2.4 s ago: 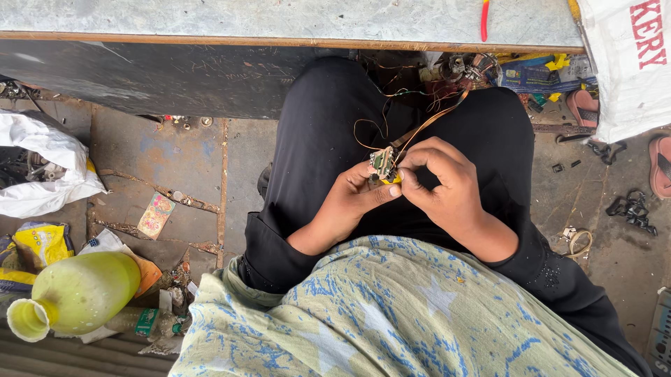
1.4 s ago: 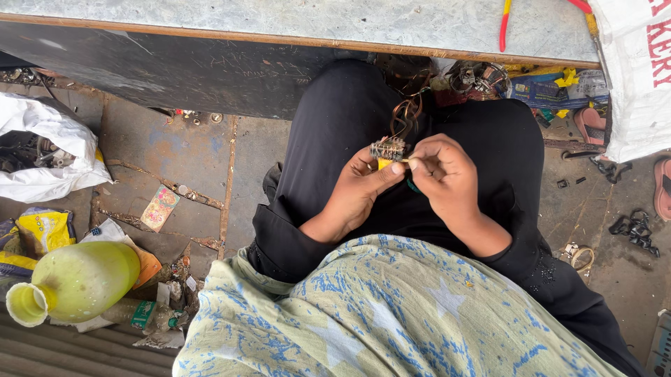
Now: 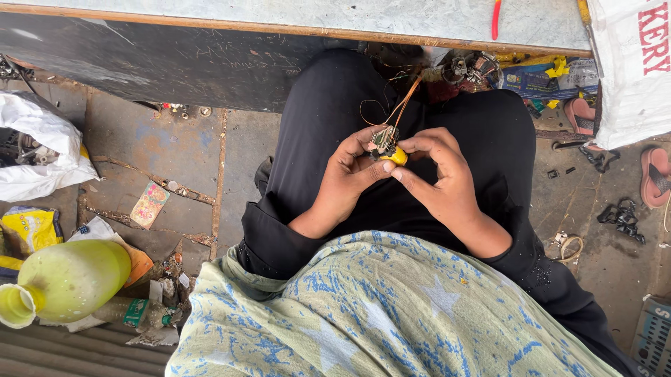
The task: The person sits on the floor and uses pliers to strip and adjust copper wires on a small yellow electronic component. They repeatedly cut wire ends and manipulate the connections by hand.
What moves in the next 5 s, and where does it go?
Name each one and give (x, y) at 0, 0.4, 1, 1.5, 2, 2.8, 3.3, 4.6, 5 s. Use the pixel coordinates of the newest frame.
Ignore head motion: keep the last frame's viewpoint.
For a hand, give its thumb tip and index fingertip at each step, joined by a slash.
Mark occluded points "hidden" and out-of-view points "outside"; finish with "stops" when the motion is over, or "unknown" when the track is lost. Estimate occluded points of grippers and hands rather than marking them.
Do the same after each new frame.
small yellow transformer with copper wires: (389, 148) (393, 146) (407, 147) (407, 143) (408, 136) (395, 143) (382, 129) (387, 154) (391, 155)
left hand: (387, 165)/(386, 129) (392, 165)/(389, 131) (398, 164)/(395, 136) (401, 161)/(394, 141) (402, 154)/(389, 141) (394, 162)/(385, 134) (379, 142)/(380, 121) (397, 171)/(392, 119) (395, 167)/(403, 142)
right hand: (395, 170)/(401, 143) (407, 168)/(409, 150) (420, 155)/(420, 144) (424, 145)/(421, 141) (423, 136)/(420, 136) (412, 145)/(414, 144) (413, 157)/(411, 154) (413, 155)/(415, 132) (421, 147)/(411, 142)

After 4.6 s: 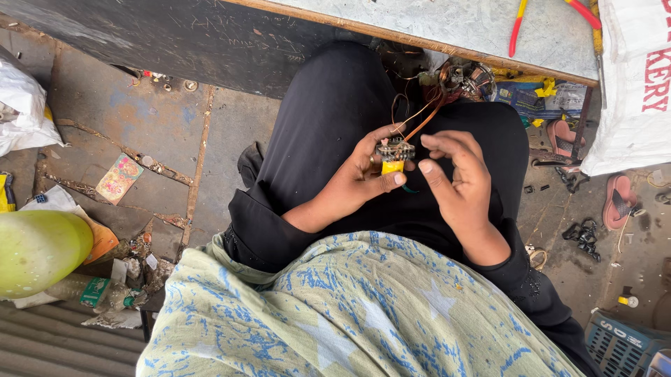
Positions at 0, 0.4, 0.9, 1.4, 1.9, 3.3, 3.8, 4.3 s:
small yellow transformer with copper wires: (394, 159) (397, 160) (401, 164) (398, 160) (399, 161) (359, 143) (352, 139) (361, 147)
red and yellow handled pliers: (529, 10) (529, 10) (529, 10) (529, 10) (529, 10) (529, 10) (523, 25) (399, 183)
left hand: (403, 177)/(402, 124) (400, 173)/(408, 148) (399, 171)/(417, 155) (398, 175)/(408, 143) (399, 173)/(410, 147) (346, 130)/(380, 119) (334, 137)/(363, 109) (340, 140)/(369, 120)
right hand: (422, 163)/(426, 139) (432, 156)/(421, 150) (427, 157)/(423, 145) (410, 165)/(413, 154) (410, 166)/(415, 162) (491, 53)/outside (511, 92)/(552, 35) (421, 204)/(426, 157)

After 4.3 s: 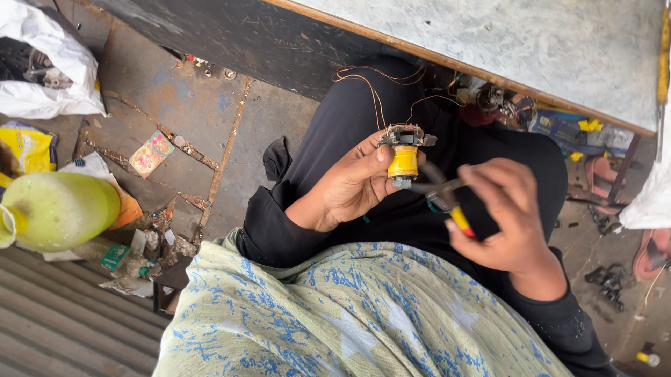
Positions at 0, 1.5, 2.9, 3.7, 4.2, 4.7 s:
red and yellow handled pliers: (449, 197) (478, 191) (487, 183) (483, 179) stops
left hand: (385, 148)/(414, 131) (408, 175)/(403, 132) (417, 175)/(383, 159) (416, 172)/(390, 157) (409, 167)/(386, 138) (416, 172)/(393, 153)
right hand: (454, 219)/(467, 174) (449, 221)/(468, 176) (445, 214)/(462, 176) (438, 207)/(459, 169) (441, 219)/(442, 177) (446, 208)/(461, 173)

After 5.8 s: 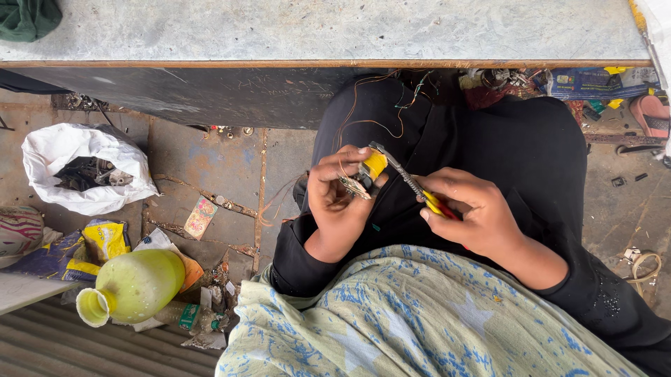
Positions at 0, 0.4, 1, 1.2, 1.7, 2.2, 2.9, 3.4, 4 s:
small yellow transformer with copper wires: (369, 169) (374, 171) (362, 156) (360, 158) (381, 170) (390, 188) (401, 198) (422, 197) (408, 196)
red and yellow handled pliers: (415, 186) (414, 183) (430, 159) (492, 63) (506, 26) stops
left hand: (383, 183)/(354, 171) (390, 182)/(361, 174) (374, 176)/(347, 144) (355, 168)/(354, 133) (367, 171)/(384, 144) (381, 193)/(395, 159) (403, 215)/(396, 188) (420, 209)/(431, 203) (409, 217)/(394, 175)
right hand: (423, 215)/(413, 184) (421, 204)/(418, 166) (447, 196)/(434, 166) (490, 94)/(509, 50) (424, 186)/(408, 158) (413, 200)/(414, 191) (429, 193)/(426, 181) (438, 189)/(439, 180) (475, 153)/(480, 148)

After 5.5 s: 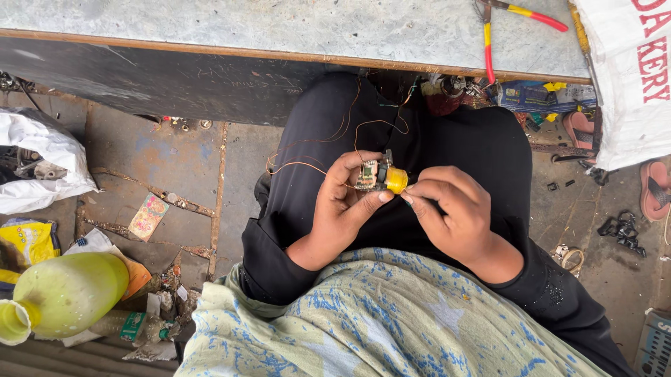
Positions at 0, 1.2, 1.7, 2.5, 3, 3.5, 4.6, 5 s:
small yellow transformer with copper wires: (386, 177) (382, 164) (388, 172) (393, 178) (393, 175) (394, 176) (392, 176) (374, 162)
left hand: (389, 195)/(380, 155) (382, 172)/(384, 135) (393, 191)/(383, 139) (399, 198)/(392, 149) (397, 197)/(390, 148) (395, 195)/(392, 147) (388, 186)/(393, 144) (387, 178)/(378, 135)
right hand: (404, 193)/(413, 189) (401, 183)/(403, 170) (409, 183)/(412, 176) (405, 193)/(408, 172) (406, 189)/(405, 175) (413, 177)/(409, 173) (415, 180)/(416, 176) (392, 178)/(394, 171)

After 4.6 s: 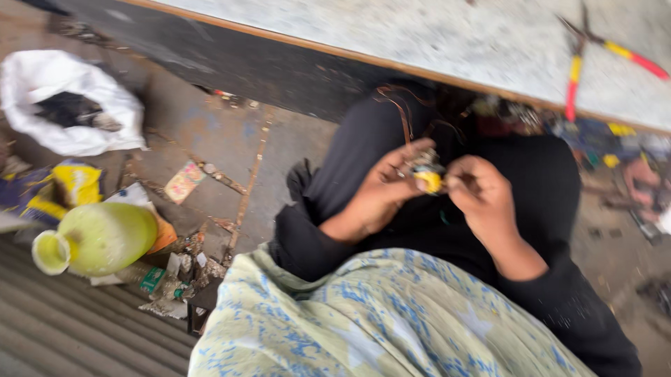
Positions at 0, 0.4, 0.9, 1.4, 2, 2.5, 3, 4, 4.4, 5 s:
small yellow transformer with copper wires: (427, 176) (410, 160) (416, 159) (410, 157) (404, 153) (399, 148) (395, 148) (396, 151) stops
red and yellow handled pliers: (586, 44) (586, 44) (586, 44) (586, 44) (542, 46) (382, 162) (360, 179) (370, 186) (381, 186) (367, 191)
left hand: (423, 185)/(431, 144) (422, 177)/(417, 133) (415, 166)/(416, 132) (409, 156)/(418, 135) (392, 155)/(402, 128) (388, 157)/(390, 133) (388, 154)/(389, 138) (390, 158)/(392, 139) stops
right hand: (449, 182)/(451, 178) (427, 177)/(430, 170) (466, 158)/(466, 151) (496, 108)/(534, 65) (564, 118)/(606, 60) (436, 204)/(455, 157) (428, 202)/(439, 157) (436, 202)/(443, 164) (441, 202)/(451, 163) (434, 196)/(449, 164)

